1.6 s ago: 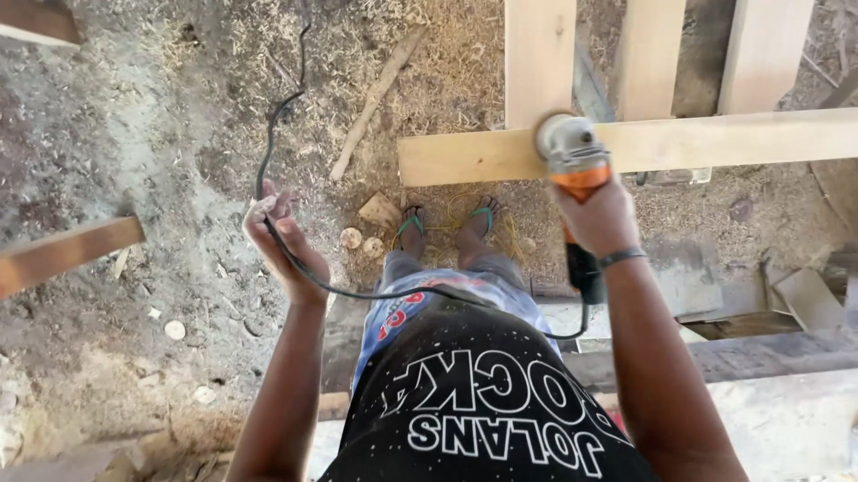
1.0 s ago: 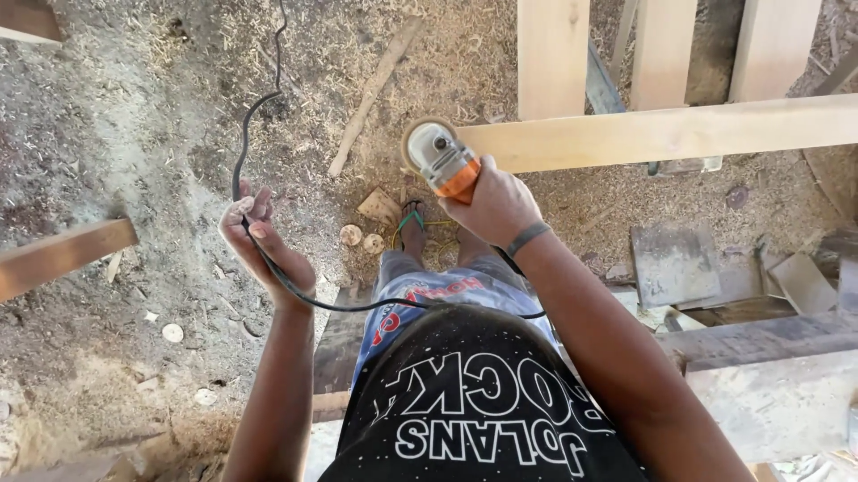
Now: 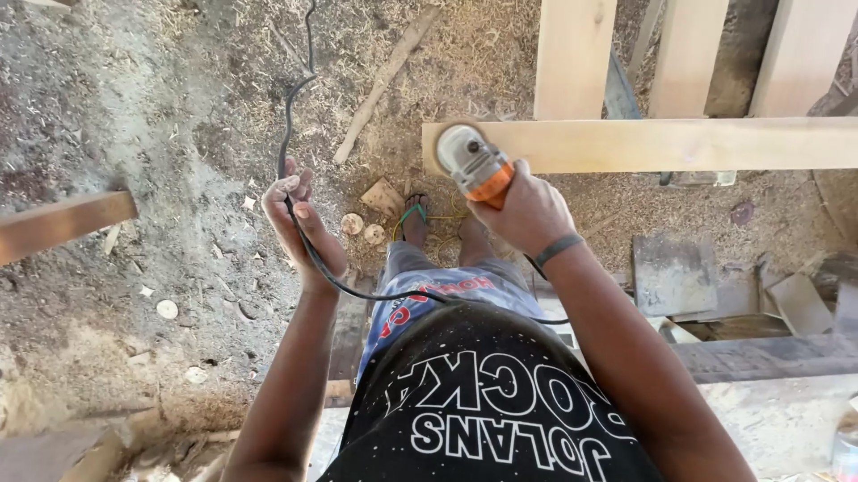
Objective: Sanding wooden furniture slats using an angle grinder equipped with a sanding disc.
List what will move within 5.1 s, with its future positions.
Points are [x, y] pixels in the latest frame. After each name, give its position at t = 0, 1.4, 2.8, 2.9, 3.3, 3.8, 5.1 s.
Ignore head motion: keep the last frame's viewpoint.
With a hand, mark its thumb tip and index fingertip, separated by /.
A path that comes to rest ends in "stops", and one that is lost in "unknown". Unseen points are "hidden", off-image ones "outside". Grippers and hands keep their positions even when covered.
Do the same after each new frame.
orange and silver angle grinder: [485, 174] [519, 191] outside [843, 184] [745, 179] [667, 186] outside
black power cord: [295, 221] [300, 224] [602, 140] [586, 142] [575, 141] [557, 147] [781, 134]
left hand: [297, 205]/[294, 179] [311, 220]/[301, 179] [635, 125]/[605, 93] [619, 126]/[587, 95] [608, 119]/[578, 90] [583, 115]/[559, 86] [821, 119]/[772, 93]
right hand: [471, 205]/[508, 182] [500, 218]/[536, 196] [847, 189]/[857, 189] [806, 194]/[821, 197] [722, 195]/[740, 194] [649, 208]/[683, 193] outside

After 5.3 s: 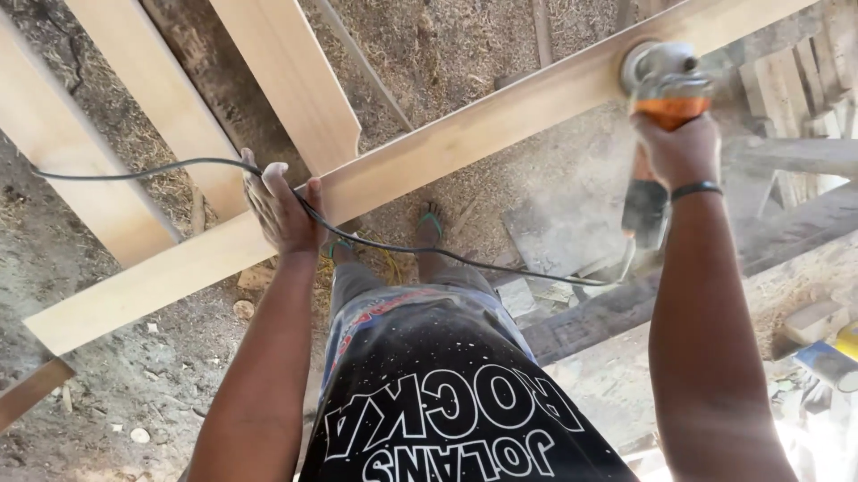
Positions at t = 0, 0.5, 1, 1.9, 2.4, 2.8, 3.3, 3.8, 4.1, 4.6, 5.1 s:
orange and silver angle grinder: [670, 102] [583, 97] [498, 145] [430, 208] [629, 124] [788, 34] outside [736, 9] [649, 52] [674, 58] [822, 4]
black power cord: [299, 199] [301, 200] [297, 202] [253, 241] [451, 146] [480, 103] [452, 143] [442, 157] [437, 164] [457, 119] [590, 79]
left hand: [315, 176]/[282, 165] [315, 174]/[281, 165] [307, 177]/[279, 165] [243, 216]/[237, 194] [474, 137]/[445, 96] [503, 81]/[462, 70] [467, 103]/[432, 92] unknown
right hand: [631, 124]/[652, 118] [556, 126]/[573, 119] [477, 170]/[501, 148] [421, 239]/[449, 207] [610, 143]/[645, 116] [760, 58]/[787, 43] outside [720, 43]/[737, 25] [639, 84]/[658, 50] [661, 90]/[682, 66] [810, 30]/outside

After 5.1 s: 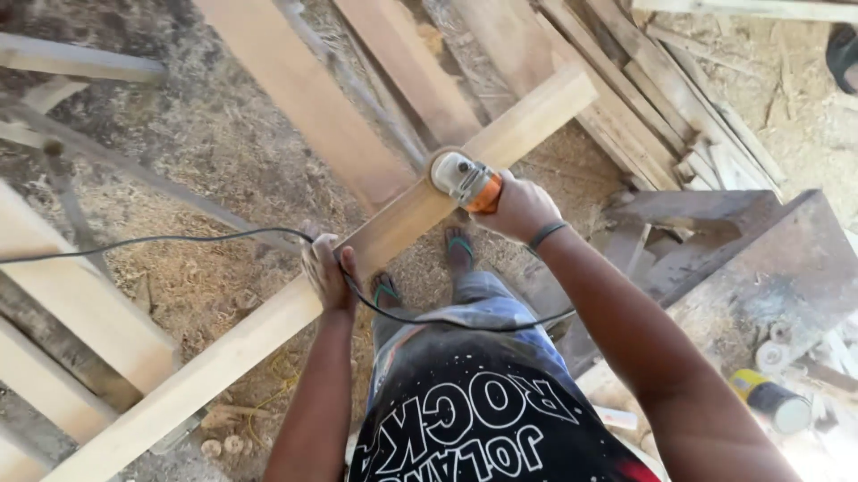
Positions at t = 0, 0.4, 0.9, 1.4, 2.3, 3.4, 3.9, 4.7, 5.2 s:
orange and silver angle grinder: [479, 189] [554, 123] [586, 101] [497, 160] [419, 254] [614, 104] [509, 179] [676, 122] [635, 93]
black power cord: [341, 266] [337, 250] [339, 248] [331, 255] [283, 308] [327, 262] [326, 264] [409, 214] [463, 154]
left hand: [348, 244]/[331, 235] [343, 225]/[320, 227] [338, 226]/[315, 230] [330, 235]/[315, 229] [267, 281]/[260, 272] [330, 236]/[307, 241] [324, 240]/[307, 242] [394, 176]/[371, 168] [450, 108]/[414, 112]
right hand: [473, 211]/[491, 179] [545, 152]/[562, 132] [565, 127]/[580, 120] [484, 185]/[507, 165] [424, 277]/[436, 248] [590, 128]/[602, 122] [498, 201]/[521, 182] [664, 145]/[657, 131] [640, 99]/[620, 102]

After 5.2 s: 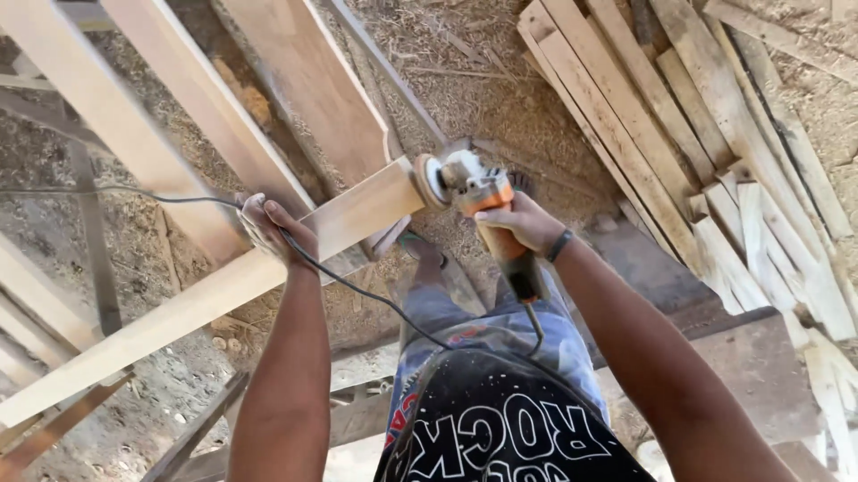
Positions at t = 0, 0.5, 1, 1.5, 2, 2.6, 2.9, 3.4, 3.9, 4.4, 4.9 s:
orange and silver angle grinder: [487, 201] [473, 180] [476, 189] [477, 199] [478, 204] [486, 208] [467, 188] [522, 191] outside outside outside
black power cord: [288, 240] [291, 238] [289, 235] [292, 239] [292, 237] [295, 239] [293, 245] [294, 245] [287, 232] [256, 217] outside
left hand: [264, 201]/[243, 191] [265, 201]/[256, 193] [267, 199]/[262, 196] [269, 199]/[265, 197] [269, 200]/[265, 197] [271, 200]/[267, 199] [269, 199]/[265, 198] [271, 204]/[264, 201] [260, 197]/[254, 196] [229, 178]/[223, 179] outside
right hand: [481, 216]/[474, 204] [467, 197]/[462, 193] [468, 208]/[462, 199] [472, 217]/[466, 208] [475, 226]/[469, 215] [477, 225]/[471, 215] [464, 206]/[458, 194] [516, 206]/[507, 198] [629, 20]/[609, 11] outside outside

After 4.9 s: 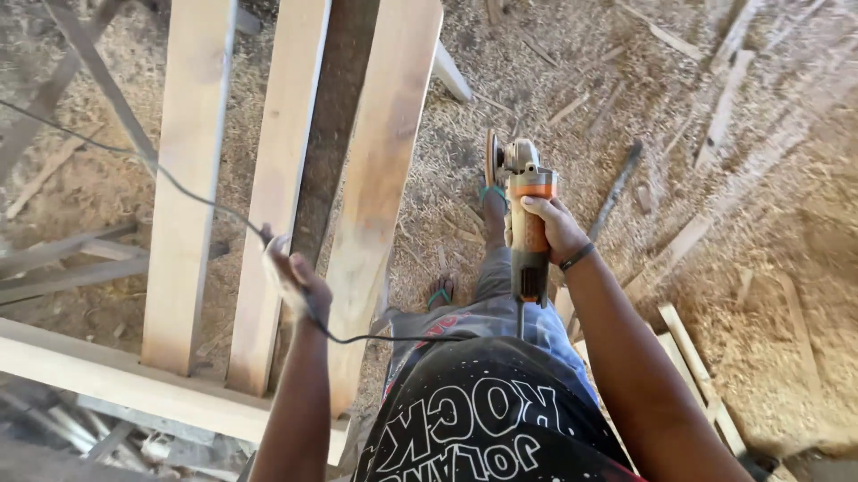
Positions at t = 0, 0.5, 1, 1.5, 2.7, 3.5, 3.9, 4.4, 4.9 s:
orange and silver angle grinder: [531, 193] [512, 59] [498, 54] [498, 57] [496, 51] [498, 39] [506, 54] [500, 57] [483, 75]
black power cord: [306, 305] [366, 182] [367, 170] stops
left hand: [288, 257]/[283, 236] [358, 135]/[332, 138] stops
right hand: [525, 201]/[509, 193] [509, 68]/[493, 71] [496, 65]/[483, 73] [496, 67]/[482, 70] [494, 62]/[481, 66] [497, 53]/[483, 51] [504, 65]/[491, 69] [497, 70]/[483, 70] [478, 83]/[469, 81]

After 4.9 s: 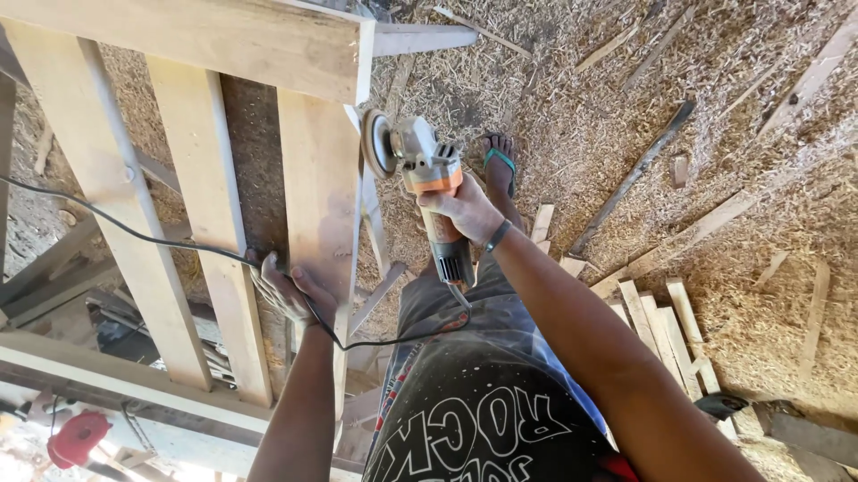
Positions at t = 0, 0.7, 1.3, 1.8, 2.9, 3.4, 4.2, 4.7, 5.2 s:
orange and silver angle grinder: [433, 179] [425, 151] [425, 137] [424, 128] [442, 137] [509, 209] [321, 394] [341, 289] [356, 266]
black power cord: [308, 305] [307, 300] [305, 300] [303, 301] [307, 302] [275, 335] outside [283, 448] [277, 446]
left hand: [296, 268]/[273, 253] [295, 266]/[272, 252] [296, 265]/[272, 252] [295, 269]/[272, 256] [293, 268]/[272, 253] [253, 316]/[242, 284] outside/[257, 463] [277, 437]/[265, 431] [275, 438]/[264, 430]
right hand: [423, 201]/[419, 180] [407, 169]/[406, 151] [410, 155]/[408, 132] [405, 147]/[402, 131] [427, 156]/[428, 139] [491, 231]/[491, 204] [325, 410]/[328, 382] [345, 311]/[354, 286] [355, 284]/[365, 266]

